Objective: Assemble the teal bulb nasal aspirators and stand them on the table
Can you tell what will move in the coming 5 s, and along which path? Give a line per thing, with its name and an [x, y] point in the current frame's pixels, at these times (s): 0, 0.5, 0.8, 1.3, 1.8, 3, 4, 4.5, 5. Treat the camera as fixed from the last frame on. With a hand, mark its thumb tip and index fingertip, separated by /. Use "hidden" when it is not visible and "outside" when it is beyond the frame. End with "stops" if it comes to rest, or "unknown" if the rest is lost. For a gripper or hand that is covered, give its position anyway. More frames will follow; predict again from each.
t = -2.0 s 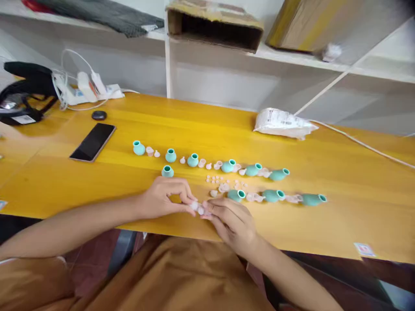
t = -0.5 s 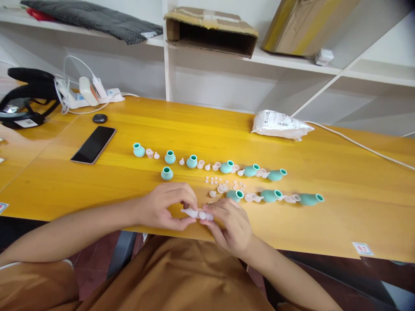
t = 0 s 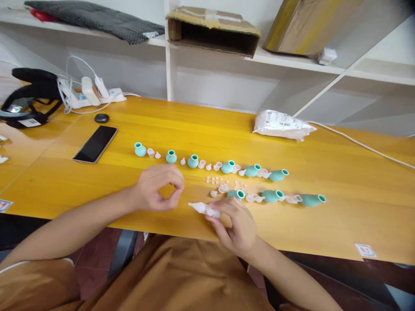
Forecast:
teal rubber bulb: hidden hidden hidden [179, 183] [186, 186] [189, 201] [186, 204] [185, 206] [185, 208]
white pointed nozzle tip: [198, 207] [195, 210] [194, 211] [183, 222] [182, 226] [217, 214] hidden hidden hidden
clear plastic chamber: [212, 213] [209, 216] [209, 216] [192, 226] hidden [204, 205] [200, 207] stops
left hand: [182, 189]/[183, 193] [174, 174]/[180, 169] [172, 175]/[182, 170] [180, 181]/[185, 183] [188, 187]/[190, 186] [198, 209]/[202, 203] [195, 209]/[196, 206] [195, 213]/[195, 209] [195, 215]/[192, 211]
right hand: [210, 213]/[208, 207] [207, 217]/[205, 211] [207, 217]/[204, 211] [197, 224]/[191, 227] [191, 225]/[187, 226] [206, 211]/[203, 203] [202, 210]/[198, 208] stops

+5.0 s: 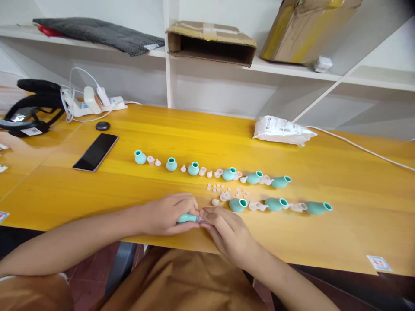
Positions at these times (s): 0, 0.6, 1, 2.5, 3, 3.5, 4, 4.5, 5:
teal rubber bulb: [187, 219] [186, 219] [186, 219] [191, 215] [194, 223] [239, 186] [221, 138] [216, 143] [218, 143]
white pointed nozzle tip: hidden hidden hidden [216, 227] [228, 228] [293, 202] [233, 125] [225, 133] [225, 132]
clear plastic chamber: [200, 219] [200, 220] [200, 220] [206, 222] [215, 226] [267, 194] [228, 131] [221, 138] [222, 137]
left hand: [196, 226]/[194, 221] [199, 229]/[195, 220] [199, 228]/[194, 221] [194, 231]/[199, 211] [199, 244]/[201, 214] [197, 259]/[202, 211] [196, 246]/[203, 215] [196, 242]/[202, 216] [196, 237]/[200, 215]
right hand: [206, 223]/[199, 220] [204, 224]/[200, 223] [204, 223]/[199, 221] [206, 227]/[203, 219] [209, 229]/[213, 215] [259, 197]/[259, 192] [226, 128]/[229, 134] [218, 136]/[222, 140] [246, 132]/[246, 138]

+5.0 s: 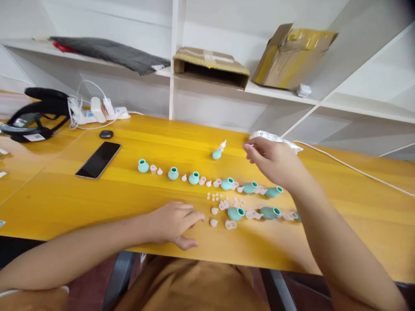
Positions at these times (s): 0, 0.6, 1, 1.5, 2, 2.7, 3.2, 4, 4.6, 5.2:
tiny translucent valve: hidden hidden hidden hidden hidden [199, 213] [200, 218] [202, 217] [203, 224] [204, 229]
left hand: [197, 246]/[200, 224] [196, 220]/[198, 224] [199, 210]/[211, 200] [203, 207]/[211, 203] [201, 202]/[201, 203] [197, 214]/[199, 215] [201, 218]/[199, 219] [200, 219]/[204, 218] [203, 225]/[201, 224] [205, 231]/[204, 229]
right hand: [243, 147]/[243, 151] [237, 216]/[231, 215] [218, 228]/[216, 225] [228, 231]/[217, 229] [228, 228]/[220, 229] [223, 231]/[219, 232] [223, 228]/[219, 230] [223, 229]/[218, 232] [223, 231]/[219, 233] [221, 232]/[217, 234]

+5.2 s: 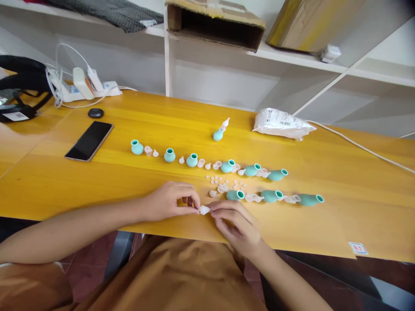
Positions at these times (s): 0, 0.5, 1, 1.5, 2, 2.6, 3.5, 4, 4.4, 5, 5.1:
white pointed nozzle tip: [204, 210] [204, 211] [201, 218] [201, 217] [200, 219] [192, 192] hidden hidden hidden [194, 188] [194, 188]
left hand: [200, 213]/[199, 212] [201, 215]/[198, 214] [201, 225]/[198, 217] [202, 226]/[199, 215] [201, 226]/[200, 220] [192, 193]/[192, 194] [198, 174]/[197, 177] [201, 172]/[200, 176] [200, 175]/[199, 179] [204, 174]/[203, 178] [203, 177]/[204, 182]
right hand: [217, 214]/[212, 216] [216, 216]/[211, 217] [213, 220]/[207, 221] [212, 219]/[206, 219] [205, 222]/[205, 228] [214, 213]/[214, 222] [236, 211]/[232, 206] [233, 211]/[232, 212] [234, 215]/[231, 213] [228, 217]/[229, 220] [224, 217]/[225, 218]

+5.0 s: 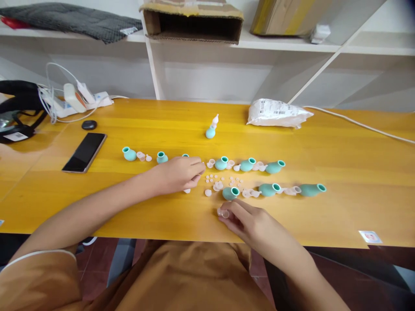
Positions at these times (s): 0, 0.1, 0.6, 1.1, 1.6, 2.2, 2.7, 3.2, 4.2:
clear plastic chamber: [224, 213] [220, 211] [202, 214] [205, 215] [207, 215] stops
small translucent valve insert: hidden [202, 166] [195, 211] [199, 214] stops
left hand: [196, 175]/[196, 179] [194, 178]/[195, 183] [194, 211]/[193, 211] [198, 217]/[199, 217] [199, 218]/[199, 216] [200, 220]/[198, 215] [197, 215]/[197, 216] [199, 217]/[196, 215] [199, 215]/[201, 214]
right hand: [224, 216]/[226, 219] [220, 216]/[221, 217] [202, 220]/[206, 218] stops

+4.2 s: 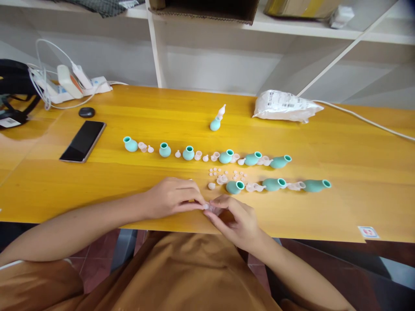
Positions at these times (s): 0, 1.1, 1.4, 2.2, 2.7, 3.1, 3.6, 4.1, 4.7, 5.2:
white pointed nozzle tip: [190, 182] [190, 182] [191, 183] [190, 184] [193, 185] [198, 194] [198, 200] [200, 203] [203, 201] [206, 203]
left hand: [203, 208]/[204, 206] [191, 188]/[188, 173] [190, 188]/[191, 184] [192, 186]/[190, 184] [193, 187]/[193, 187] [199, 199]/[199, 195] [202, 206]/[203, 205] [201, 209]/[203, 207] [202, 205]/[204, 202] [201, 206]/[203, 207]
right hand: [208, 212]/[211, 209] [209, 211]/[209, 207] [210, 209]/[208, 205] [207, 207]/[198, 199] [206, 207]/[209, 200] [209, 206]/[208, 202] [208, 209]/[205, 201] [208, 210]/[209, 205] [211, 210]/[213, 208] [212, 212]/[215, 207]

